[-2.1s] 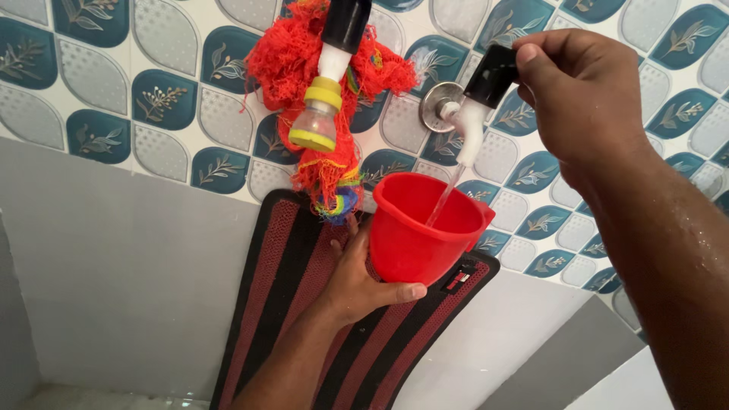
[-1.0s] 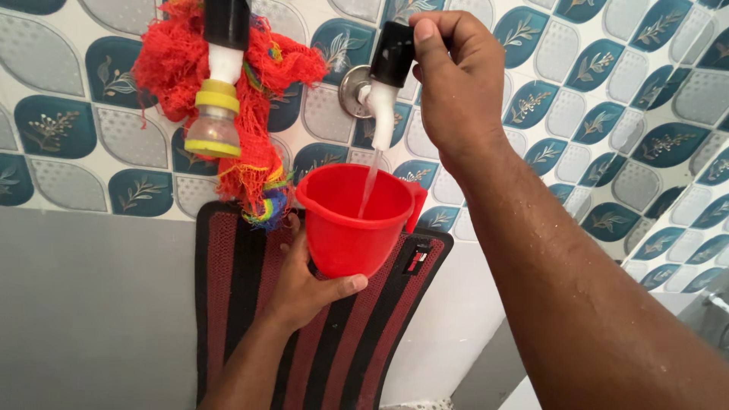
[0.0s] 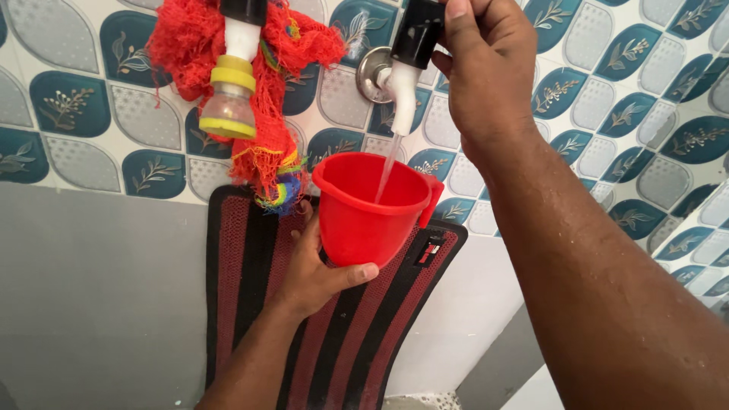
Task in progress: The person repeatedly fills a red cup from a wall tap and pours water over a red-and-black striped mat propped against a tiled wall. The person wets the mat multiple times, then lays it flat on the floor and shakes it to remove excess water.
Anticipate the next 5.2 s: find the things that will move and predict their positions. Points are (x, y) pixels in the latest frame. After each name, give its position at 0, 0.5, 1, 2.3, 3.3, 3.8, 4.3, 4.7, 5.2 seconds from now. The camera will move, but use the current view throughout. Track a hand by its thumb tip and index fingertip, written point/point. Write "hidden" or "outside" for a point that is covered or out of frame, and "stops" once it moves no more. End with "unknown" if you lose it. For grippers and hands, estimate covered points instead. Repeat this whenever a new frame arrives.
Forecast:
right hand: outside/(439, 20) (455, 1)/(437, 22) (459, 7)/(441, 19) (459, 3)/(444, 21) (465, 30)/(448, 25) (478, 10)/(449, 15) outside/(408, 13) stops

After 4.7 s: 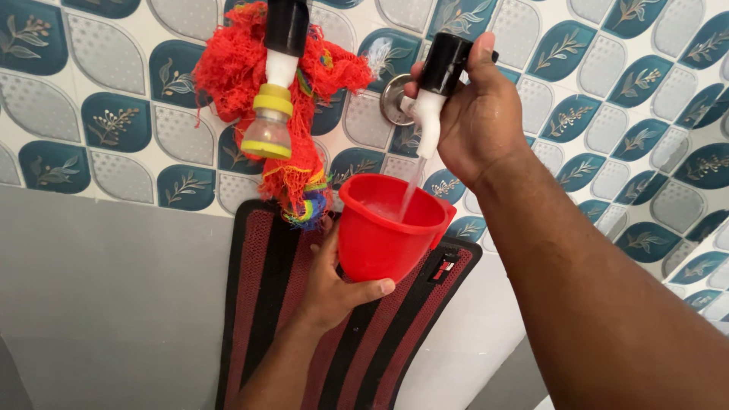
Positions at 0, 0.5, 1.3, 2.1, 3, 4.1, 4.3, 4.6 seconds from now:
red plastic cup: (390, 228) (389, 228) (386, 229) (388, 228) (392, 246) (396, 315) (424, 312) (456, 354)
black lever handle of the white tap: (445, 63) (443, 62) (443, 59) (445, 57) (438, 89) (438, 89) (438, 89) hidden
left hand: (390, 286)/(370, 215) (391, 286)/(370, 215) (388, 287)/(367, 214) (389, 287)/(368, 216) (396, 303)/(366, 226) (354, 324)/(349, 260) (352, 326)/(352, 260) (346, 329)/(351, 266)
right hand: (498, 38)/(439, 51) (497, 37)/(439, 48) (495, 35)/(439, 46) (497, 35)/(440, 48) (403, 252)/(430, 199) (400, 334)/(391, 293) (426, 330)/(424, 289) (464, 364)/(457, 335)

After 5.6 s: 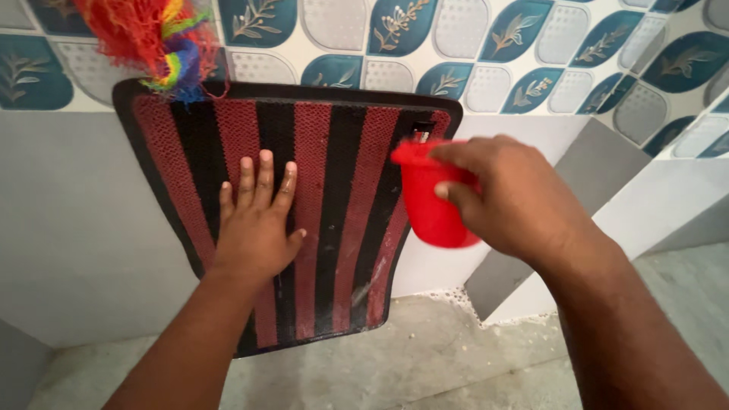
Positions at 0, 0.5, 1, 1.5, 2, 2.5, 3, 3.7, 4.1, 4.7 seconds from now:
red plastic cup: (442, 191) (475, 231) (471, 197) (441, 199) (452, 249) (437, 239) (391, 202) (394, 219) (422, 234) (363, 219)
left hand: (302, 234)/(291, 163) (301, 234)/(290, 162) (301, 230)/(287, 159) (304, 236)/(282, 160) (305, 232)/(282, 159) (300, 235)/(282, 159) (297, 234)/(282, 160) (295, 231)/(295, 162) (286, 232)/(299, 163) (289, 232)/(285, 166)
right hand: (443, 193)/(434, 153) (467, 216)/(463, 181) (476, 193)/(470, 157) (449, 212)/(431, 177) (452, 256)/(418, 231) (445, 241)/(412, 208) (378, 239)/(353, 224) (383, 256)/(353, 241) (412, 235)/(383, 219) (341, 259)/(314, 245)

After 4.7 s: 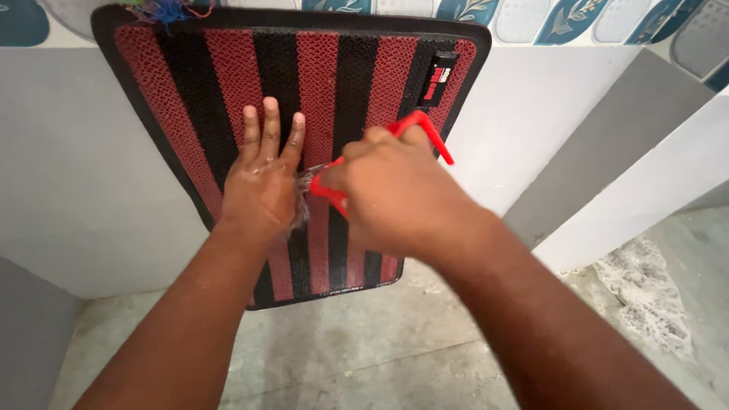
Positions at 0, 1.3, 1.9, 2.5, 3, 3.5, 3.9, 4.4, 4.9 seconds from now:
red plastic cup: (382, 165) (518, 202) (436, 250) (431, 261) (447, 271) (442, 232) (449, 245) (451, 262) (362, 233)
left hand: (303, 183)/(299, 112) (308, 193)/(307, 116) (305, 206)/(300, 122) (328, 220)/(332, 149) (336, 303)/(355, 262) (355, 270)/(360, 247) (320, 282)/(314, 254) (293, 278)/(297, 238) (308, 196)/(312, 162)
right hand: (358, 206)/(330, 192) (491, 197)/(465, 187) (436, 247)/(412, 240) (410, 275)/(388, 274) (425, 286)/(406, 283) (400, 264)/(401, 260) (411, 277)/(409, 273) (425, 269)/(423, 268) (363, 207)/(364, 202)

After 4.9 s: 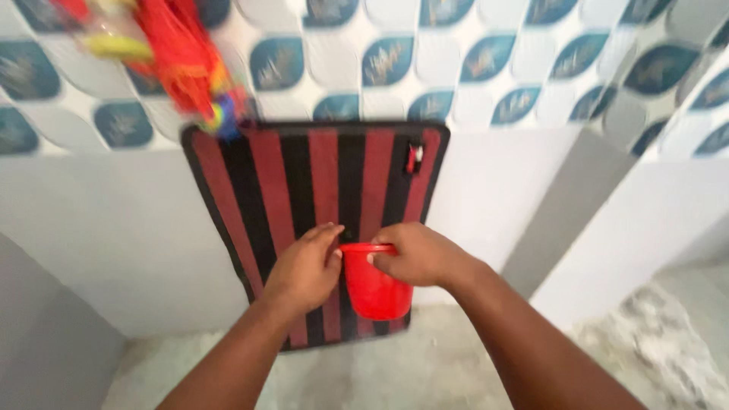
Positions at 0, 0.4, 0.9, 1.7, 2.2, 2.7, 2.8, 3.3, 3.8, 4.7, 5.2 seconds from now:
red plastic cup: (377, 280) (336, 183) (312, 120) (320, 186) (311, 129) (312, 147) (312, 147) (326, 167) stops
left hand: (335, 252)/(339, 225) (275, 13)/outside outside outside outside outside outside outside outside outside outside
right hand: (377, 259)/(379, 256) (323, 175)/(331, 153) (312, 148)/(328, 127) (323, 183)/(336, 172) (307, 134)/(313, 119) (304, 150)/(316, 139) (306, 147)/(318, 136) (322, 173)/(335, 170) (319, 174)/(334, 174) (320, 174)/(334, 167) (323, 170)/(335, 161)

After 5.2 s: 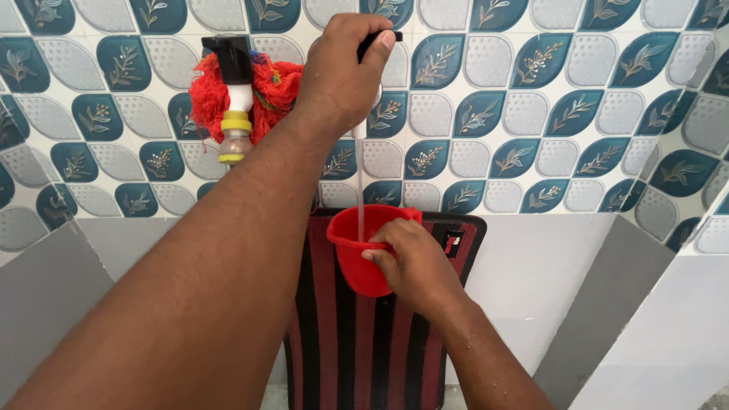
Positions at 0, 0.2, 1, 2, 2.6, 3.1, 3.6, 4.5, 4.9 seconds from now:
red plastic cup: (369, 251) (369, 251) (370, 251) (367, 252) (365, 250) (366, 255) (365, 257) (376, 257) (442, 296)
black lever handle of the white tap: (366, 48) (364, 48) (365, 49) (366, 48) (369, 49) (368, 52) (365, 50) (358, 77) hidden
left hand: (387, 38)/(384, 28) (388, 38)/(383, 28) (396, 47)/(381, 29) (400, 43)/(381, 27) (402, 48)/(385, 29) (397, 48)/(380, 33) (396, 35)/(371, 31) (340, 281)/(326, 236) (353, 285)/(331, 236)
right hand: (366, 254)/(376, 246) (366, 255)/(377, 249) (367, 256)/(378, 252) (364, 258)/(378, 250) (361, 257)/(379, 249) (361, 261)/(380, 255) (364, 263)/(380, 253) (381, 271)/(395, 261) (442, 288)/(452, 274)

